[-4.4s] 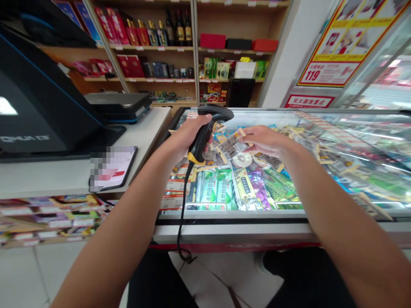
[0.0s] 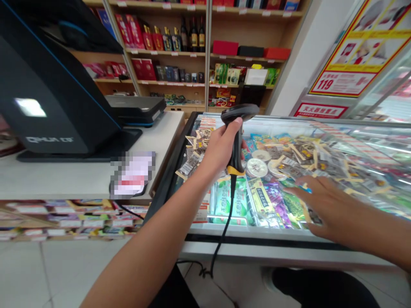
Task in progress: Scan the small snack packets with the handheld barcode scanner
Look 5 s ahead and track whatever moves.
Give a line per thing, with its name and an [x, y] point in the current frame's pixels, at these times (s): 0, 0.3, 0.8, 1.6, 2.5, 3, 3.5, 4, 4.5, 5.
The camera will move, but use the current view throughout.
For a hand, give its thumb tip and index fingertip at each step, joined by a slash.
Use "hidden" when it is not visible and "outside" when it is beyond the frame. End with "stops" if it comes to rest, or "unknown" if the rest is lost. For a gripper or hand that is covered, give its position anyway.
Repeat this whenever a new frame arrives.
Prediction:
black and yellow barcode scanner: [236, 135] [225, 135] [223, 135] [242, 146] [230, 133] [230, 134] [226, 134] [220, 136] [235, 148] [222, 132]
small tan-edged snack packet: hidden hidden hidden hidden hidden hidden hidden [230, 165] [263, 146] [269, 153]
left hand: [242, 116]/[241, 135] [229, 118]/[229, 132] [228, 118]/[229, 132] [245, 127]/[251, 149] [238, 107]/[238, 129] [237, 111]/[243, 127] [233, 112]/[237, 126] [227, 115]/[228, 131] [246, 132]/[241, 150] [230, 115]/[229, 131]
right hand: [306, 217]/[282, 195] [222, 182]/[215, 165] [245, 186]/[234, 158] [265, 139]/[265, 137] [290, 196]/[274, 182] [261, 187]/[256, 180] [258, 179]/[253, 177] [222, 171]/[230, 157] [259, 148]/[265, 142] [270, 155]/[268, 152]

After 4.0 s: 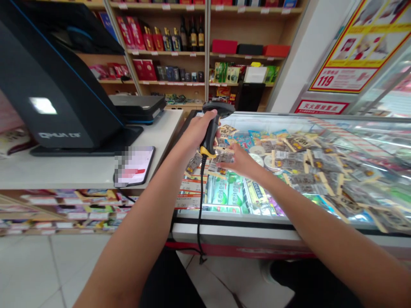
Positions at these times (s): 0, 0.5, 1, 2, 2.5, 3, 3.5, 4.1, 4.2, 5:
black and yellow barcode scanner: [212, 128] [225, 139] [214, 124] [214, 129] [216, 135] [205, 125] [201, 123] [207, 126] [216, 131] [228, 137]
small tan-edged snack packet: [224, 157] [255, 139] [261, 145] hidden hidden hidden hidden hidden hidden hidden
small tan-edged snack packet: hidden hidden hidden [217, 150] [248, 138] [271, 140] hidden hidden hidden hidden
small tan-edged snack packet: hidden hidden hidden hidden hidden hidden hidden [240, 140] [248, 131] [260, 122]
left hand: [218, 109]/[220, 124] [235, 124]/[231, 141] [220, 108]/[221, 124] [219, 111]/[221, 126] [226, 121]/[224, 137] [211, 109]/[214, 123] [205, 106]/[208, 120] [212, 108]/[214, 123] [222, 113]/[223, 129] [232, 121]/[235, 138]
right hand: [216, 163]/[225, 151] [251, 141]/[257, 135] [262, 147]/[260, 145] [211, 158]/[211, 142] [245, 139]/[249, 133] [267, 146]/[272, 138] [207, 150]/[203, 142] [237, 136]/[233, 138] [250, 126]/[243, 127] [260, 119]/[260, 124]

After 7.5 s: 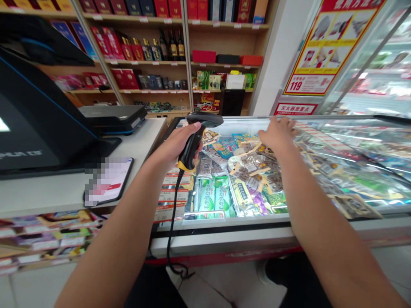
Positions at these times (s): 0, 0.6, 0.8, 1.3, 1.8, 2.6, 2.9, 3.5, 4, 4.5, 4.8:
black and yellow barcode scanner: [194, 139] [180, 133] [183, 133] [191, 140] [201, 149] [185, 134] [185, 138] [193, 142] [200, 145] [187, 138] [183, 134]
small tan-edged snack packet: hidden hidden [199, 154] [216, 141] [233, 132] hidden hidden hidden hidden hidden hidden
small tan-edged snack packet: hidden hidden hidden hidden hidden [207, 138] [212, 135] [222, 128] [227, 125] [236, 147] [235, 156]
left hand: [202, 123]/[201, 139] [183, 115]/[189, 129] [187, 116]/[191, 130] [196, 124]/[198, 140] [208, 133]/[207, 153] [189, 117]/[193, 134] [188, 118]/[192, 135] [196, 122]/[201, 139] [204, 127]/[209, 143] [190, 117]/[195, 133] [184, 115]/[189, 129]
right hand: [259, 133]/[268, 124] [189, 158]/[191, 154] [194, 158]/[202, 156] [217, 133]/[220, 135] [228, 124]/[232, 127] [214, 138]/[218, 135] unknown

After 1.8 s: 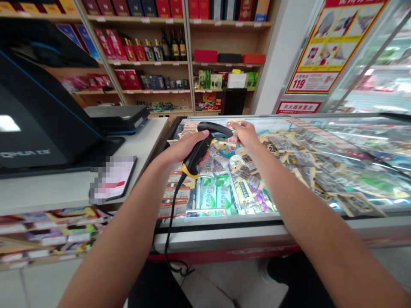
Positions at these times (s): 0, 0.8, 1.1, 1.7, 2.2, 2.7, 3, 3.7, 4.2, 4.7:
black and yellow barcode scanner: [202, 147] [187, 133] [186, 136] [194, 140] [201, 143] [188, 137] [185, 133] [187, 135] [192, 142] [189, 139]
small tan-edged snack packet: hidden [208, 137] [213, 134] [223, 127] [228, 124] [237, 146] [236, 155] [236, 155] hidden hidden
small tan-edged snack packet: hidden hidden hidden hidden hidden hidden [209, 135] [210, 127] [227, 135] [229, 130]
left hand: [209, 132]/[208, 152] [190, 116]/[194, 133] [189, 118]/[193, 134] [197, 121]/[202, 138] [205, 126]/[210, 142] [191, 116]/[196, 131] [185, 114]/[190, 128] [187, 120]/[193, 134] [196, 125]/[201, 140] [191, 120]/[197, 136]
right hand: [229, 123]/[233, 126] [215, 137]/[219, 134] unknown

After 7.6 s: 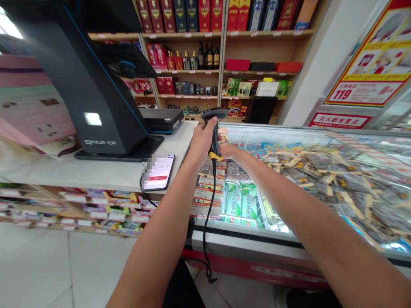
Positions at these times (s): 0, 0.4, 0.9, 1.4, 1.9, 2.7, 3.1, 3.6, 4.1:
black and yellow barcode scanner: [215, 132] [228, 142] [240, 151] [236, 149] [222, 137] [227, 140] [241, 153] [233, 143] [210, 131]
small tan-edged snack packet: hidden [253, 142] [268, 138] [268, 136] hidden hidden hidden hidden hidden
small tan-edged snack packet: hidden hidden hidden hidden hidden [250, 146] [269, 146] [278, 153] hidden
left hand: [216, 117]/[218, 130] [235, 126]/[235, 144] [253, 140]/[247, 157] [248, 137]/[239, 155] [227, 119]/[229, 133] [234, 126]/[232, 141] [253, 147]/[243, 159] [244, 132]/[237, 146] [214, 117]/[214, 128]
right hand: [210, 156]/[213, 153] [251, 139]/[252, 136] [263, 136]/[263, 135] [269, 135]/[268, 133] [220, 161]/[224, 156] [251, 140]/[255, 140] [265, 136]/[268, 136] [272, 143]/[278, 142] [218, 146]/[217, 135]

